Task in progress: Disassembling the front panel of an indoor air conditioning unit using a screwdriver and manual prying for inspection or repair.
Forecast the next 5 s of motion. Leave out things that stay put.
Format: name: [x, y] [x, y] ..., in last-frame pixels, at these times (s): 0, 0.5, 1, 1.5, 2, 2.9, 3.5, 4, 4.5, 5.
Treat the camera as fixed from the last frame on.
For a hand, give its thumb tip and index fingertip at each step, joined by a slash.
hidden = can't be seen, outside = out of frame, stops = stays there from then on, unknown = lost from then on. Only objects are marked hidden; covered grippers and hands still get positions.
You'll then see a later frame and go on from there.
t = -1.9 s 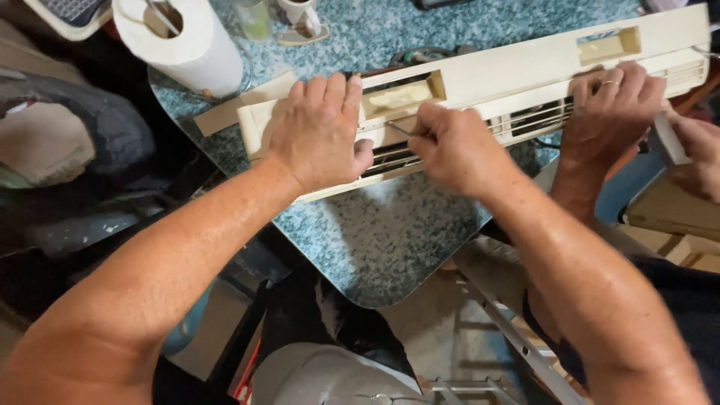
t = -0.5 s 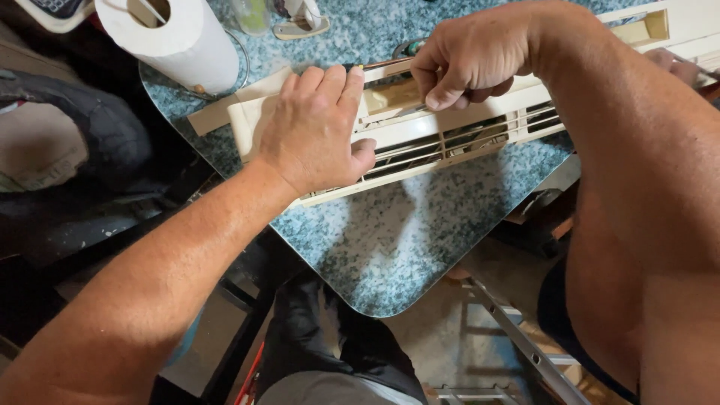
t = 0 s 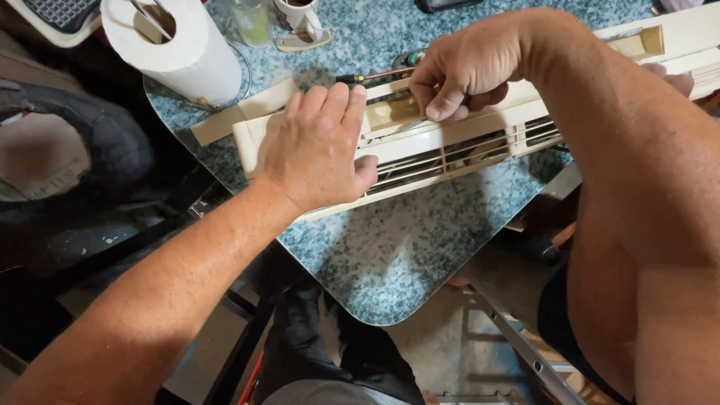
cream indoor air conditioner unit: [484, 124] [487, 116] [478, 121] [464, 118] [435, 109] [392, 50] [388, 53] [396, 71] [409, 83] [412, 87]
thin metal screwdriver: [416, 123] hidden hidden hidden [406, 126] [378, 76] [384, 107] hidden hidden hidden
left hand: [373, 160]/[358, 86] [370, 160]/[355, 90] [367, 164]/[354, 92] [366, 162]/[352, 91] [369, 154]/[347, 87] [342, 81]/[344, 80] [337, 76]/[341, 90] [358, 105]/[343, 91] [375, 128]/[347, 87] [381, 123]/[350, 91]
right hand: [431, 118]/[448, 118] [430, 119]/[448, 134] [416, 114]/[448, 117] [416, 105]/[461, 97] [417, 111]/[453, 91] [387, 65]/[411, 60] [391, 99]/[414, 71] [388, 96]/[387, 51] [381, 100]/[385, 65] [391, 89]/[398, 51]

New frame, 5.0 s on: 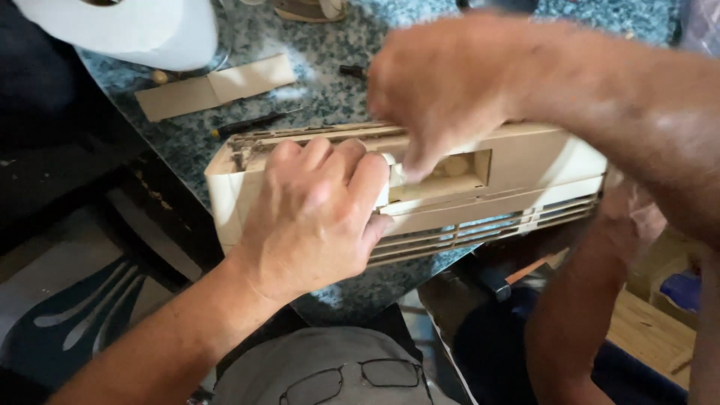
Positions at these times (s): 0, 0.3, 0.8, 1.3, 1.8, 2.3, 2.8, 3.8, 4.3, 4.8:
cream indoor air conditioner unit: [450, 191] [456, 188] [451, 192] [452, 192] [459, 214] [473, 216] [496, 209] [512, 196] [516, 190] [516, 199]
left hand: [399, 210]/[376, 176] [392, 222]/[369, 184] [386, 218]/[369, 184] [388, 223]/[371, 176] [384, 215]/[359, 178] [383, 222]/[358, 176] [387, 198]/[357, 149] [381, 204]/[363, 139] [375, 195]/[359, 130] [380, 207]/[362, 147]
right hand: [423, 176]/[447, 145] [488, 165]/[512, 120] [485, 188]/[492, 143] [486, 185]/[485, 147] [478, 189]/[468, 150] [474, 197]/[482, 142] [506, 173]/[523, 211] unknown

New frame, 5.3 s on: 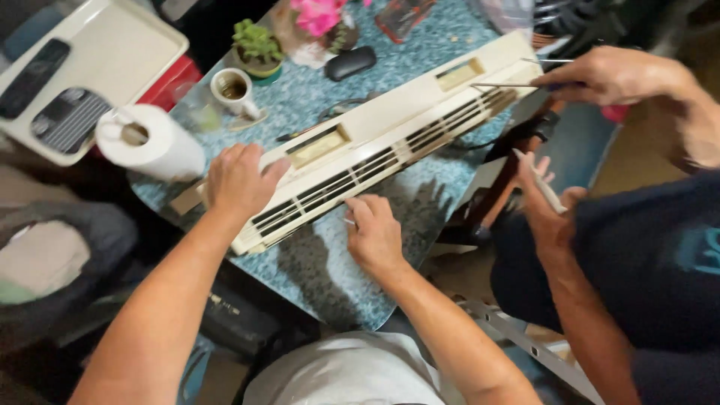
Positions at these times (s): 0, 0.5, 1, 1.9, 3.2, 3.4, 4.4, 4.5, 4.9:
cream indoor air conditioner unit: [382, 135] [379, 139] [384, 141] [386, 142] [385, 158] [393, 160] [387, 172] [384, 174] [375, 156]
thin metal screwdriver: [350, 222] [305, 214] [305, 208] [310, 217] hidden hidden hidden hidden hidden
left hand: [291, 165]/[259, 157] [294, 151]/[255, 175] [297, 146]/[254, 165] [293, 143]/[253, 164] [255, 237]/[270, 229] [267, 242]/[279, 231] [272, 213]/[292, 211] [268, 216]/[290, 215] [269, 232]/[303, 236]
right hand: [349, 219]/[348, 206] [302, 207]/[311, 206] [302, 204]/[319, 208] [303, 219]/[314, 201] [354, 222]/[343, 216] [363, 227]/[352, 223] [343, 227]/[345, 222] [337, 226]/[339, 218] [308, 196]/[306, 188]

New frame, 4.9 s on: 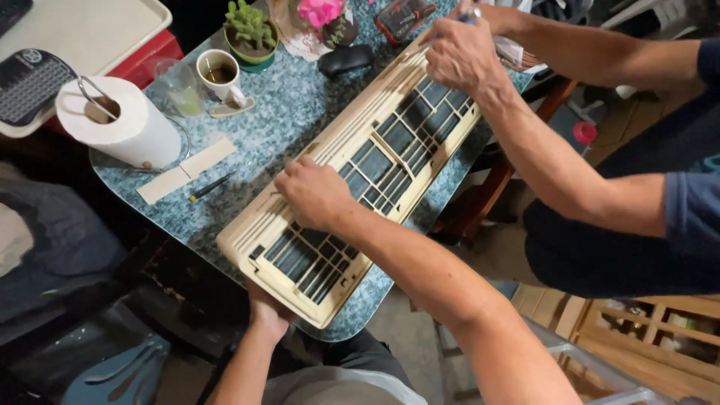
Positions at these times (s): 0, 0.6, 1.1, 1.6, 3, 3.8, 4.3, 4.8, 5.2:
cream indoor air conditioner unit: [366, 163] [366, 173] [356, 174] [350, 187] [323, 266] [317, 270] stops
thin metal screwdriver: hidden hidden [270, 193] [332, 324] [312, 336] [298, 320] [306, 322] [280, 309] hidden
left hand: [244, 236]/[280, 240] [254, 257]/[301, 268] [266, 274]/[300, 278] [239, 262]/[228, 258] [298, 314]/[275, 294] [294, 316]/[269, 292] [297, 316]/[273, 294] [297, 316]/[271, 294] [295, 312]/[273, 284]
right hand: [289, 199]/[287, 190] [280, 189]/[279, 188] [286, 204]/[284, 196] [315, 333]/[316, 323] [311, 347]/[307, 334] [296, 328]/[283, 337] [308, 329]/[306, 347] [280, 315]/[277, 338] [265, 305]/[253, 315]

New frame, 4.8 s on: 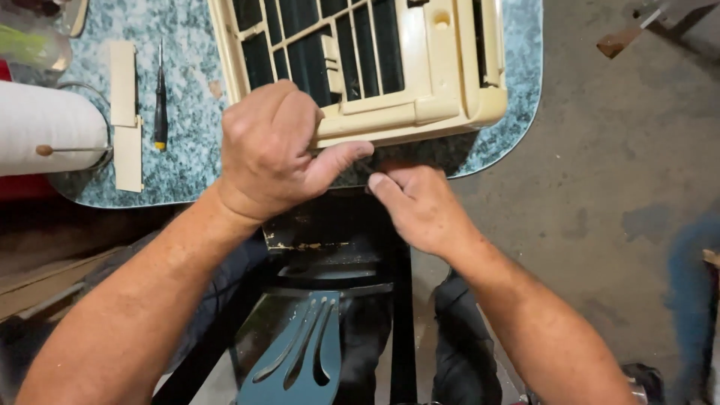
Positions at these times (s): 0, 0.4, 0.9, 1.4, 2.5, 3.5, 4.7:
cream indoor air conditioner unit: [360, 56] [357, 62] [367, 60] [373, 69] [469, 44] [508, 20] outside
thin metal screwdriver: [367, 169] hidden hidden hidden hidden hidden [454, 181]
left hand: [368, 147]/[296, 151] [364, 144]/[288, 134] [371, 139]/[296, 127] [376, 141]/[305, 123] [508, 147]/[440, 129] [517, 169]/[432, 159] [520, 113]/[413, 141]
right hand: [374, 176]/[400, 208] [342, 182]/[340, 205] [347, 179]/[347, 180] [345, 180]/[344, 195] [405, 196]/[415, 223] [442, 189]/[432, 222] [455, 185]/[442, 209]

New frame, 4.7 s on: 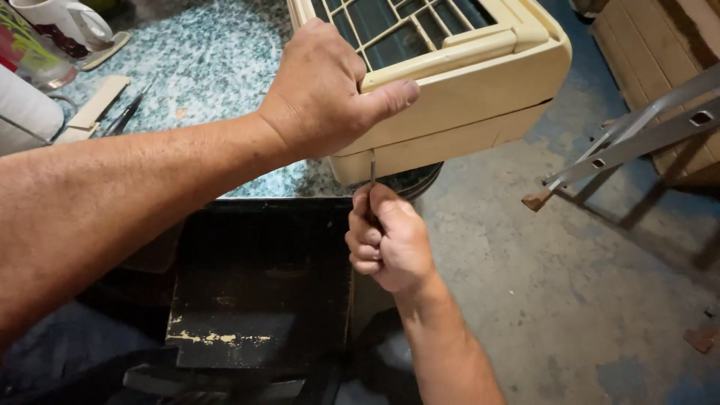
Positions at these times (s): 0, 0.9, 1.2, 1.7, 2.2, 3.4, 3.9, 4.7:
cream indoor air conditioner unit: [433, 68] [408, 45] [425, 23] outside outside outside outside [433, 4]
thin metal screwdriver: [372, 178] [580, 137] [546, 87] [521, 102] [527, 105] [518, 109] [506, 114] [502, 114]
left hand: [415, 88]/[326, 100] [384, 139]/[311, 136] [366, 148]/[332, 115] [589, 131]/[589, 94] [563, 112]/[565, 94] [517, 87]/[506, 68] [520, 96]/[511, 68] [489, 82]/[486, 76]
right hand: [374, 185]/[360, 208] [545, 125]/[540, 125] [521, 87]/[515, 119] [505, 101]/[493, 122] [510, 103]/[507, 130] [503, 97]/[484, 131] [485, 107]/[474, 131] [482, 111]/[469, 139]

